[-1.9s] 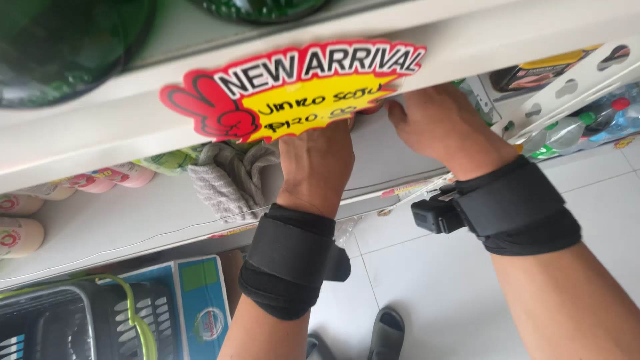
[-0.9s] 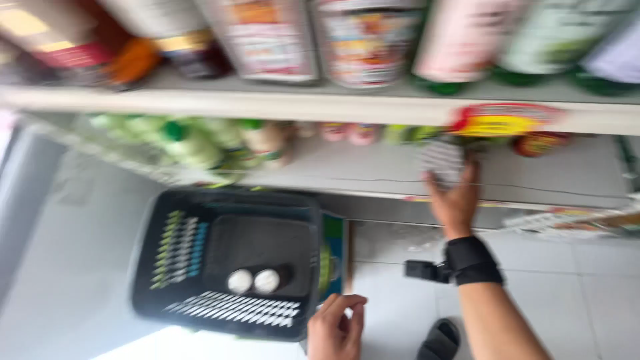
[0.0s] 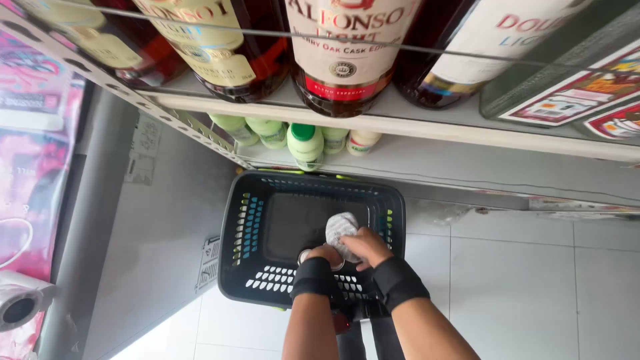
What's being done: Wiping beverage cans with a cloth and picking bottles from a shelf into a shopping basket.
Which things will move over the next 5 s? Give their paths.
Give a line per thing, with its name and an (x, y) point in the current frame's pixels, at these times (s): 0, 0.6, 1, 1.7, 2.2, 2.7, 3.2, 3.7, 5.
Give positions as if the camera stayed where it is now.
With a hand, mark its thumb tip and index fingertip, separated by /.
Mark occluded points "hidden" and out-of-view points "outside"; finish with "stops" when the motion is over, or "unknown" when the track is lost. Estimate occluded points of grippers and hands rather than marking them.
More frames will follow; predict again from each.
grey striped cloth: (342, 232) (333, 244) (328, 231) (368, 250) (493, 255) (636, 326) (581, 273) (633, 337) outside
red beverage can: (336, 262) hidden hidden (334, 270) (397, 288) (533, 337) (461, 290) (494, 298) (446, 296)
left hand: (344, 273)/(338, 270) (338, 250)/(336, 253) (334, 260)/(334, 268) (360, 296)/(339, 243) (427, 329)/(393, 260) outside/(553, 290) (473, 341)/(467, 247) outside/(527, 267) (511, 356)/(512, 236)
right hand: (341, 239)/(350, 242) (333, 249)/(339, 252) (327, 235)/(332, 237) (376, 263)/(370, 238) (489, 267)/(524, 220) (598, 330)/(572, 283) (554, 313)/(567, 225) (574, 323)/(581, 265) outside/(603, 327)

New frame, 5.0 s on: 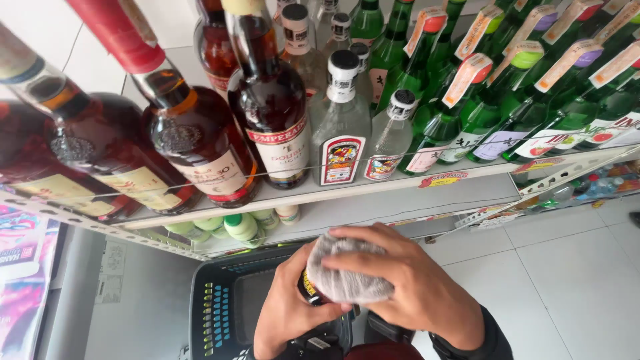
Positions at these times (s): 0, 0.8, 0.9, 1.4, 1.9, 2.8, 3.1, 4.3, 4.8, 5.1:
grey striped cloth: (347, 270) (331, 242) (329, 248) (313, 255) (309, 252) (326, 251) (335, 253) (328, 258) (332, 257) (335, 242)
red beverage can: (313, 287) (310, 267) (303, 266) (294, 278) (281, 272) (310, 284) (298, 272) (309, 284) (311, 281) (310, 269)
left hand: (347, 307)/(333, 241) (340, 285)/(315, 239) (330, 278)/(303, 231) (322, 285)/(296, 237) (307, 283)/(281, 235) (340, 301)/(314, 255) (331, 287)/(294, 236) (338, 293)/(305, 240) (341, 283)/(310, 236) (345, 284)/(310, 235)
right hand: (352, 300)/(324, 260) (334, 260)/(316, 225) (333, 270)/(317, 234) (321, 279)/(289, 248) (317, 283)/(288, 248) (335, 266)/(302, 249) (349, 274)/(318, 253) (333, 276)/(309, 251) (326, 290)/(315, 253) (329, 265)/(323, 236)

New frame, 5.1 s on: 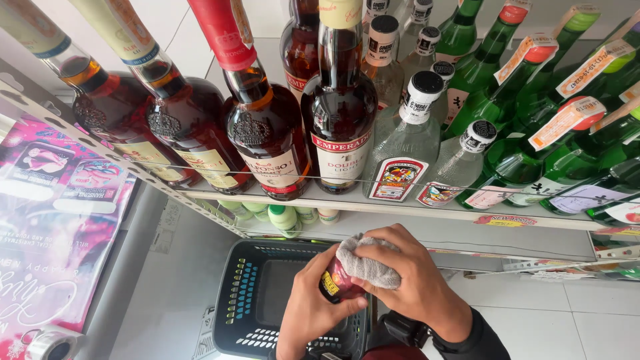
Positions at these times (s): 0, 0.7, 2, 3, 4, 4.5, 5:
grey striped cloth: (369, 262) (384, 262) (345, 278) (351, 291) (368, 293) (374, 300) (369, 298)
red beverage can: (338, 281) (355, 285) (310, 257) (317, 279) (326, 272) (328, 301) (326, 278)
left hand: (370, 307)/(345, 247) (382, 312)/(363, 247) (295, 267)/(303, 233) (325, 286)/(311, 240) (362, 292)/(318, 233) (331, 326)/(331, 241) (352, 300)/(313, 233)
right hand: (358, 282)/(358, 252) (372, 285)/(373, 250) (342, 322)/(334, 288) (351, 323)/(338, 291) (368, 322)/(358, 282) (371, 330)/(363, 285) (365, 323)/(360, 281)

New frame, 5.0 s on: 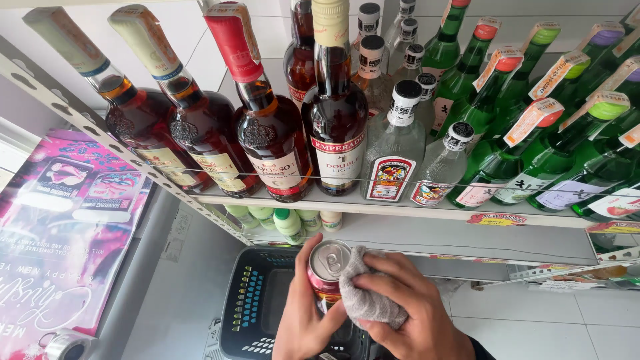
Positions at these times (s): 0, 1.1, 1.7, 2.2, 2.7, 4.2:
grey striped cloth: (369, 294) (376, 294) (369, 305) (374, 287) (371, 295) (318, 310)
red beverage can: (329, 277) (348, 306) (336, 293) (340, 296) (341, 298) (276, 271)
left hand: (354, 298)/(316, 236) (382, 331)/(356, 266) (361, 314)/(337, 262) (360, 319)/(341, 267) (362, 321)/(346, 267) (236, 275)/(273, 243)
right hand: (366, 318)/(361, 278) (378, 323)/(358, 292) (370, 334)/(355, 305) (375, 310)/(354, 279) (374, 321)/(350, 283) (321, 337)/(300, 333)

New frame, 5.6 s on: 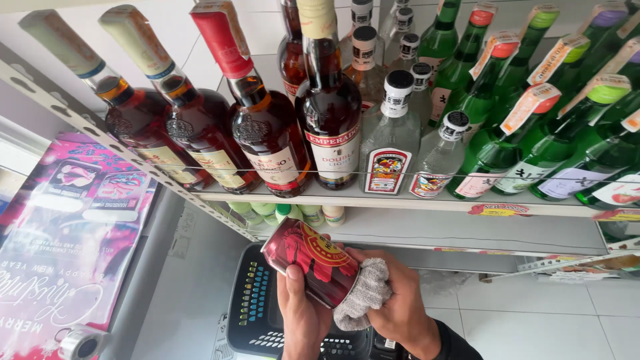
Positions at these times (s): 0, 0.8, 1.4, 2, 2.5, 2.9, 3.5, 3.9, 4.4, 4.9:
grey striped cloth: (364, 294) (367, 285) (367, 293) (371, 256) (364, 255) (364, 260) (374, 271) (358, 263) (368, 279) (372, 297)
red beverage can: (311, 263) (314, 270) (316, 269) (339, 274) (333, 274) (323, 276) (343, 312) (328, 306) stops
left hand: (286, 271)/(302, 237) (298, 282)/(295, 244) (300, 283)/(299, 243) (329, 280)/(320, 244) (365, 282)/(334, 247) (337, 278)/(314, 245) (341, 343)/(350, 273) (325, 334)/(326, 259) (315, 330)/(328, 261) (305, 328)/(345, 261)
right hand: (352, 285)/(355, 250) (354, 289)/(360, 239) (353, 292)/(362, 249) (386, 263)/(377, 231) (359, 291)/(372, 238) (373, 285)/(376, 229) (393, 287)/(374, 226) (362, 299)/(366, 243) (376, 306)/(374, 270) (374, 330)/(381, 303)

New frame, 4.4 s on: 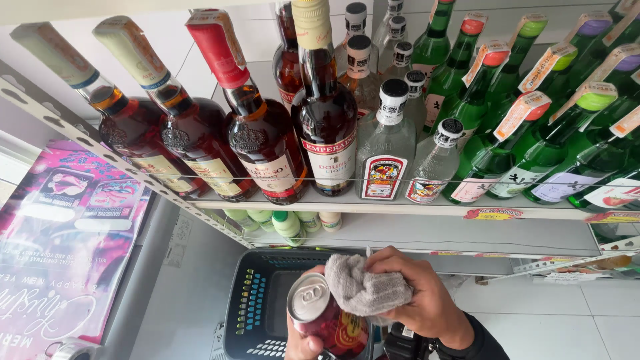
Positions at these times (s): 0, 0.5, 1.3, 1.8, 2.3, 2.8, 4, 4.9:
grey striped cloth: (366, 286) (371, 305) (332, 309) (345, 261) (350, 275) (358, 274) (363, 281) (339, 310)
red beverage can: (324, 317) (325, 317) (307, 265) (332, 299) (331, 305) (326, 301) (318, 282) (286, 276)
left hand: (314, 340)/(325, 268) (304, 339)/(343, 269) (297, 283)/(307, 258) (320, 284)/(322, 249) (326, 292)/(315, 250) (343, 320)/(321, 259) (333, 288)/(298, 239) (264, 267)/(272, 244)
right hand: (375, 314)/(372, 277) (374, 339)/(380, 312) (350, 336)/(335, 314) (342, 282)/(348, 230) (349, 295)/(339, 264) (360, 296)/(343, 265) (348, 312)/(361, 265) (349, 328)/(328, 319)

